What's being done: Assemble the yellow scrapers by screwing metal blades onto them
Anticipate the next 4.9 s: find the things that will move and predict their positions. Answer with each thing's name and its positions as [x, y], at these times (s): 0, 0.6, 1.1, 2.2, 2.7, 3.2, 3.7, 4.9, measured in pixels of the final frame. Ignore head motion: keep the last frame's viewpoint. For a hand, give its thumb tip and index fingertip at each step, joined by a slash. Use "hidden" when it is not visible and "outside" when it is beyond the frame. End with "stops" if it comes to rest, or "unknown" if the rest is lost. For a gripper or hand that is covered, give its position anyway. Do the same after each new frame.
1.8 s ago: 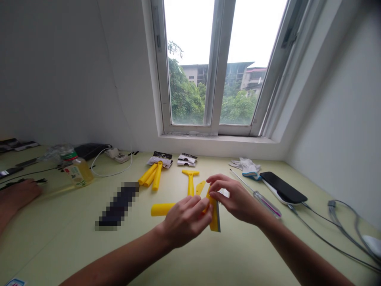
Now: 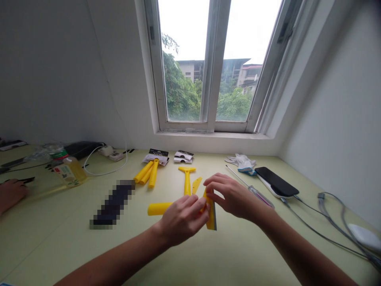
yellow scraper with metal blade: [188, 209] [187, 210] [186, 210] [188, 212] [188, 212] [188, 215] [189, 214] [183, 203]
left hand: [203, 213]/[209, 209] [204, 215]/[209, 211] [203, 215]/[209, 210] [204, 216]/[209, 211] [204, 216]/[207, 213] [205, 217]/[209, 214] [201, 215]/[209, 213] [197, 201]/[204, 196]
right hand: [210, 195]/[209, 198] [212, 196]/[214, 198] [211, 197]/[213, 199] [210, 197]/[210, 198] [210, 197]/[206, 197] [212, 198]/[206, 195] [211, 193]/[205, 194] [219, 179]/[216, 182]

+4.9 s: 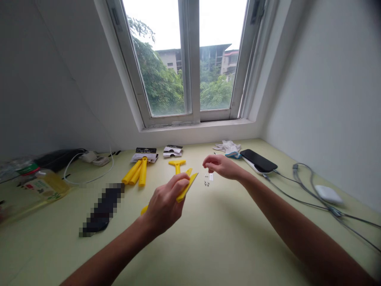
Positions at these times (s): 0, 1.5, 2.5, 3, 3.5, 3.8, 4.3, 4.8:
yellow scraper with metal blade: [171, 195] [172, 205] [174, 207] [172, 209] stops
small metal screw: hidden [196, 181] [193, 181] [187, 180] stops
left hand: [185, 191]/[191, 186] [183, 181]/[185, 182] [185, 181]/[186, 185] [186, 183]/[186, 185] [185, 183]/[185, 188] [183, 183]/[185, 188] [184, 184]/[186, 190] [184, 185]/[184, 192]
right hand: [207, 167]/[204, 170] [204, 183]/[197, 182] [199, 183]/[194, 186] [196, 184]/[188, 184] [192, 184]/[192, 186] [194, 183]/[188, 184] [195, 184]/[190, 183] [194, 186]/[190, 186]

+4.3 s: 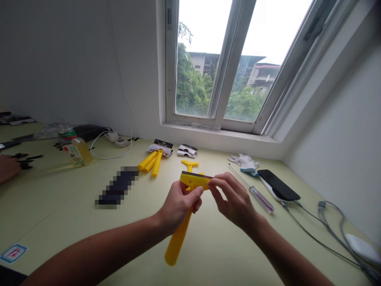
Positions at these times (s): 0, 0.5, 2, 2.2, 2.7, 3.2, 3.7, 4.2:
yellow scraper with metal blade: [186, 211] [187, 209] [184, 197] [183, 198] [181, 195] [186, 207] stops
screwdriver with clear purple handle: [252, 190] [252, 190] [256, 185] [255, 168] [265, 175] [291, 197] [286, 200] [285, 201]
small metal screw: [208, 184] [206, 185] [196, 171] [195, 171] [193, 168] [199, 179] stops
left hand: [204, 186]/[204, 193] [204, 187]/[203, 194] [196, 174]/[194, 179] [195, 173]/[192, 177] [193, 172]/[190, 175] [199, 181]/[197, 183] stops
right hand: [212, 189]/[210, 187] [211, 191]/[210, 190] [251, 177]/[248, 174] [252, 163]/[245, 165] [253, 181]/[242, 163] [253, 190]/[243, 188] [248, 194]/[243, 194] [247, 196]/[243, 195]

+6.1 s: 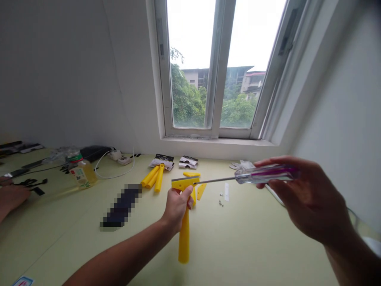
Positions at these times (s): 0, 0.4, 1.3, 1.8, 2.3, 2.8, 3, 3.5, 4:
yellow scraper with metal blade: [185, 213] [185, 208] [185, 205] [185, 204] [185, 203] [181, 204] [179, 202] [173, 191] [183, 208]
screwdriver with clear purple handle: hidden [271, 177] [257, 179] [263, 175] [264, 173] [251, 172] [246, 171] [233, 174] [253, 181]
small metal screw: [194, 183] [193, 180] [191, 179] [192, 179] [192, 178] [187, 178] [185, 177] [179, 168] [193, 180]
left hand: [195, 186]/[192, 190] [195, 185]/[191, 190] [192, 181]/[188, 186] [193, 183]/[188, 188] [192, 182]/[189, 187] [190, 180]/[186, 186] [187, 179]/[184, 188] [180, 171]/[179, 174] [192, 179]/[192, 186]
right hand: [270, 183]/[273, 162] [264, 182]/[260, 172] [255, 186]/[248, 167] [257, 183]/[253, 166] [256, 172]/[253, 170] [249, 180]/[245, 167] [245, 181]/[247, 175] [238, 185]/[239, 182] [261, 182]/[268, 181]

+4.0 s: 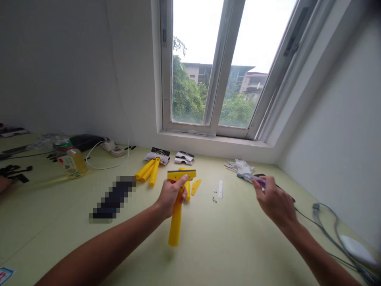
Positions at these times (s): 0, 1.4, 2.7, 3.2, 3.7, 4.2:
yellow scraper with metal blade: [178, 203] [191, 224] [192, 218] [190, 216] [189, 209] [194, 193]
screwdriver with clear purple handle: [252, 180] [244, 188] stops
small metal screw: [189, 176] [206, 194] hidden hidden hidden hidden
left hand: [188, 175]/[187, 181] [197, 197]/[204, 205] [207, 202]/[198, 181] [205, 197]/[201, 182] [202, 193]/[192, 167] [199, 194]/[209, 188]
right hand: [256, 181]/[262, 180] [217, 190]/[218, 193] [216, 198]/[215, 200] [209, 191]/[211, 188] [208, 188]/[205, 174] [211, 178]/[205, 174]

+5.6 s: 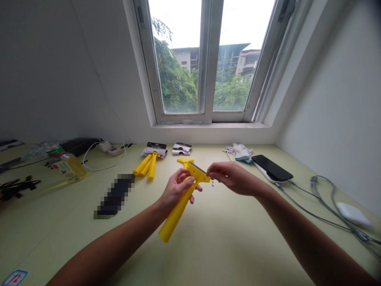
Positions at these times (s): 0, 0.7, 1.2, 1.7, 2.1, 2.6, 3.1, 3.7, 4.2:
yellow scraper with metal blade: [183, 200] [185, 207] [184, 210] [184, 209] [186, 207] [183, 203] [181, 200] [183, 200] [183, 203]
screwdriver with clear purple handle: [229, 158] [229, 158] [229, 158] [229, 158] [229, 158] [229, 158] [239, 156] [281, 153] [248, 159]
small metal screw: [207, 175] [197, 176] [197, 176] [197, 177] [201, 176] [195, 173] [189, 173] [192, 173] [193, 175]
left hand: [195, 178]/[193, 176] [198, 181]/[197, 178] [197, 182]/[196, 180] [198, 183]/[195, 181] [200, 184]/[197, 181] [195, 179]/[191, 178] stops
right hand: [212, 174]/[209, 178] [202, 178]/[197, 178] [201, 179]/[197, 178] [200, 178]/[200, 176] [201, 178]/[203, 172] [215, 162]/[213, 159] [241, 162]/[242, 152] [325, 131]/[325, 127] [275, 149]/[282, 142]

